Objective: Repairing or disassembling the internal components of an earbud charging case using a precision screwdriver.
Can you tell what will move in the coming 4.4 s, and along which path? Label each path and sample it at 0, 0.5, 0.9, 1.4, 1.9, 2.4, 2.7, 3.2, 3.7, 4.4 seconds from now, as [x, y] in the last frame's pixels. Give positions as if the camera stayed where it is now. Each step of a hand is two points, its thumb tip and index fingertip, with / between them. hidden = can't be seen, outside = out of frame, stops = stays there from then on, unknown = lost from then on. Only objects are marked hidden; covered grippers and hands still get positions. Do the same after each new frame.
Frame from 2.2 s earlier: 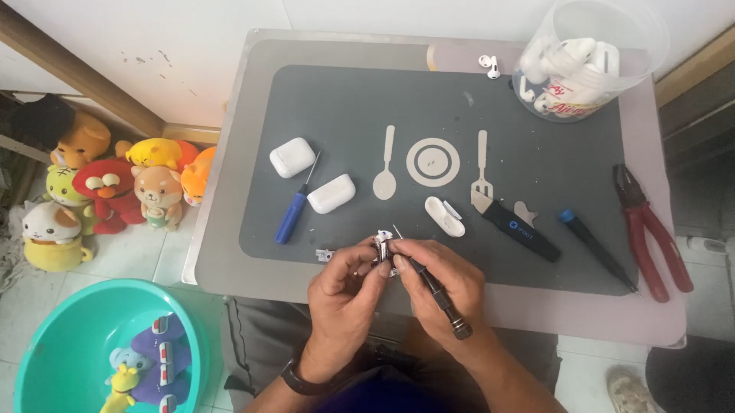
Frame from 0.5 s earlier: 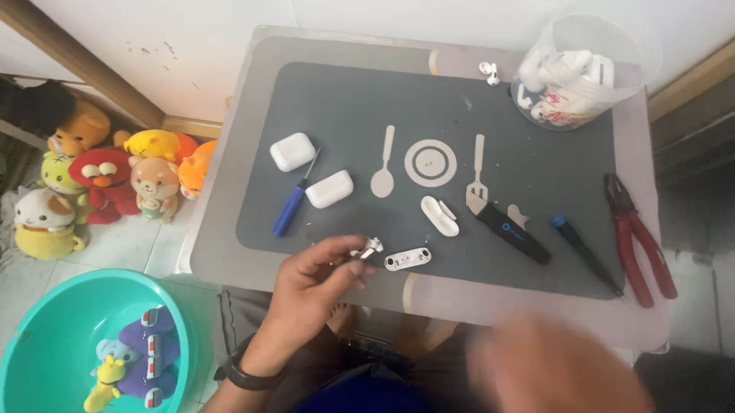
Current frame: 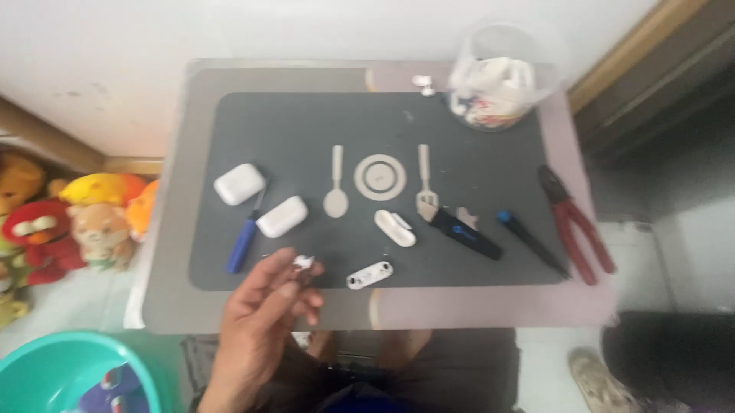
black precision screwdriver: hidden [497, 313] [481, 281] [464, 265] [443, 291] [447, 297] [443, 297] [429, 269] [440, 271] [430, 273]
battery and circuit board assembly: [302, 266] [343, 248] [335, 249] stops
left hand: [294, 290]/[294, 253] [338, 259]/[341, 240] [359, 292]/[347, 267] [352, 283]/[359, 279] [352, 288]/[362, 271] [357, 288]/[362, 270] [354, 288]/[362, 270] [356, 287]/[361, 270] [352, 288]/[360, 268] [355, 288]/[365, 275]
right hand: [535, 412]/[500, 397] [454, 301]/[455, 283] [450, 264]/[439, 262] [438, 258]/[430, 263] [411, 279]/[411, 288] [415, 286]/[412, 286] [408, 282]/[413, 295] [395, 264]/[400, 269] [404, 264]/[408, 273] [397, 269]/[405, 280]

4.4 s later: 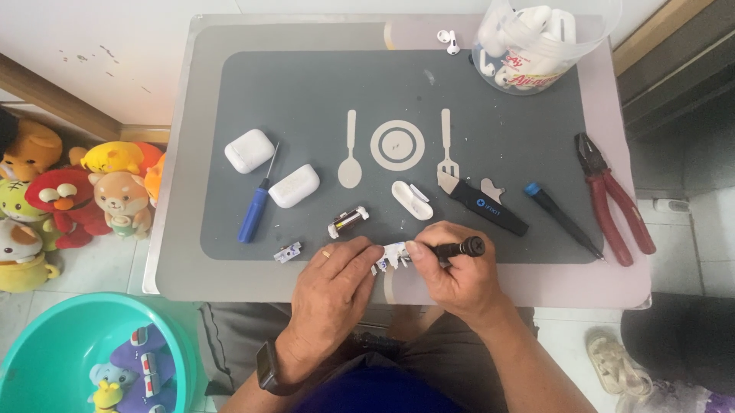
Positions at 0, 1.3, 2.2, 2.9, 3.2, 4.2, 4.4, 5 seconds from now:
black precision screwdriver: [448, 249] [438, 260] [433, 265] [456, 246] [473, 249] [466, 257] [461, 259] [450, 259]
right hand: [412, 244]/[420, 255] [396, 256]/[403, 258] [390, 264]/[400, 264] [420, 241]/[419, 248] [438, 235]/[437, 258] [426, 240]/[435, 256] [422, 240]/[429, 253] [412, 244]/[426, 262]

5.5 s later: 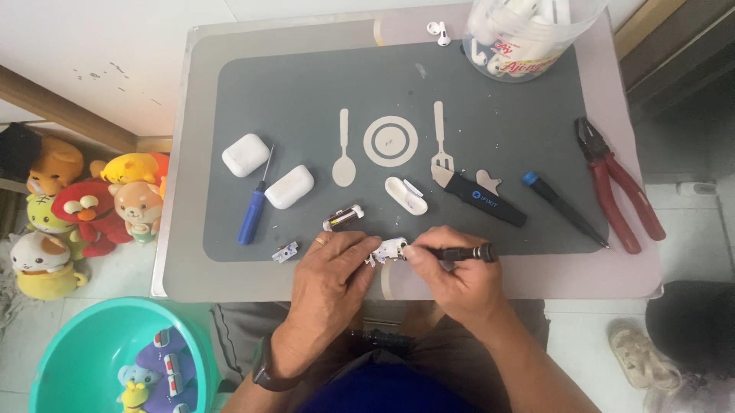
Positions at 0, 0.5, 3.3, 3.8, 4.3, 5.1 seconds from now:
black precision screwdriver: [452, 254] [434, 270] hidden hidden [581, 236] [518, 202]
white plastic inner case frame: [387, 250] [388, 249] hidden hidden [401, 240] [417, 246]
black iFixit pry knife: [480, 197] [480, 197] [480, 197] [480, 197] [480, 197] [516, 181]
right hand: [411, 249]/[413, 256] [389, 264]/[397, 261] unknown

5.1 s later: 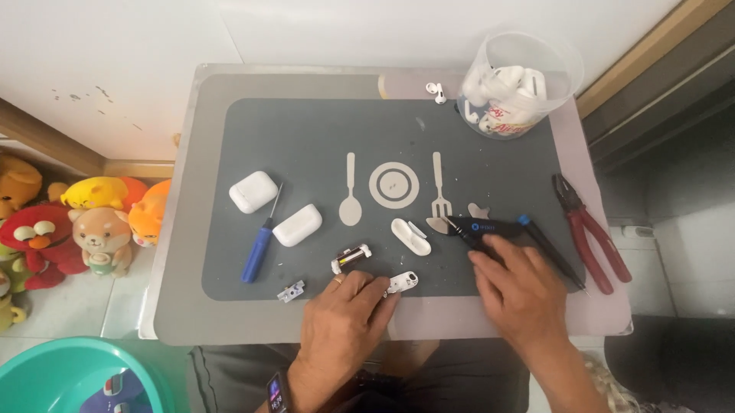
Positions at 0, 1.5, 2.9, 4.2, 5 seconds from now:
battery and circuit board assembly: [351, 258] [351, 258] [364, 265] [385, 283] [370, 282]
white plastic inner case frame: [400, 283] [403, 280] [380, 284] [386, 290] [393, 274]
left hand: [394, 291]/[385, 283] [373, 305]/[367, 284] [361, 281]/[360, 254] [374, 298]/[380, 275] [365, 296]/[363, 286]
right hand: [482, 257]/[475, 256] [416, 288]/[408, 264] [397, 296]/[394, 272] [409, 299]/[401, 286] [410, 292]/[399, 247]

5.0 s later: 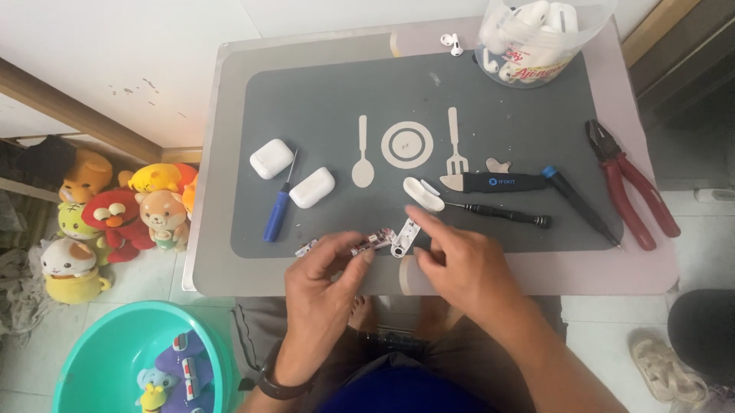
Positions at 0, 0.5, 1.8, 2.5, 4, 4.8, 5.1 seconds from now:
battery and circuit board assembly: [373, 241] [384, 241] [397, 240] [395, 237] [409, 239] stops
left hand: [369, 254]/[367, 244] [365, 254]/[364, 244] [385, 252]/[388, 241] [385, 254]/[383, 241] [387, 251]/[404, 226] [391, 245]/[400, 228] [402, 262]/[400, 233]
right hand: [422, 254]/[410, 210] [414, 252]/[410, 226] [420, 247]/[410, 233] [413, 254]/[413, 247] [418, 259]/[418, 250] [420, 245]/[434, 246] [426, 243]/[432, 241]

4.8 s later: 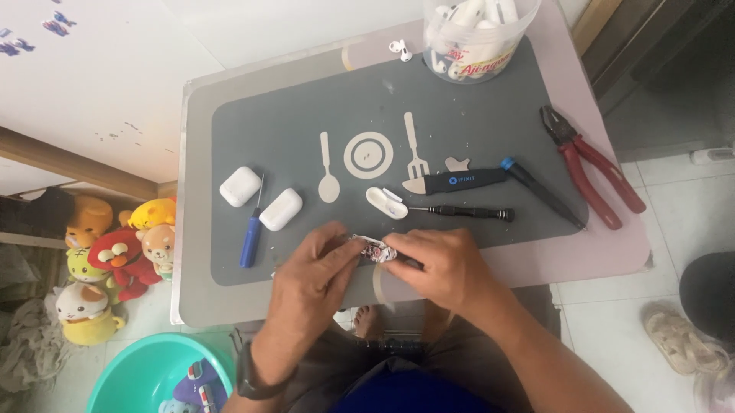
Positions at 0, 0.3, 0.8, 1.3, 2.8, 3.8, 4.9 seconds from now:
battery and circuit board assembly: [372, 251] [367, 255] [354, 256] [357, 250] [364, 249] [367, 249] [377, 248]
white plastic inner case frame: [380, 248] [373, 243] [361, 250] [369, 247] [377, 241] [376, 246] [394, 244]
left hand: [354, 257]/[360, 239] [365, 273]/[361, 245] [363, 277]/[358, 255] [363, 268]/[335, 215] [376, 267]/[357, 222] [377, 273]/[362, 225] [378, 266]/[380, 226]
right hand: [384, 253]/[396, 253] [384, 252]/[389, 249] [383, 270]/[374, 243] [381, 261]/[372, 231] [387, 263]/[384, 219] [388, 261]/[381, 230] [397, 242]/[385, 222]

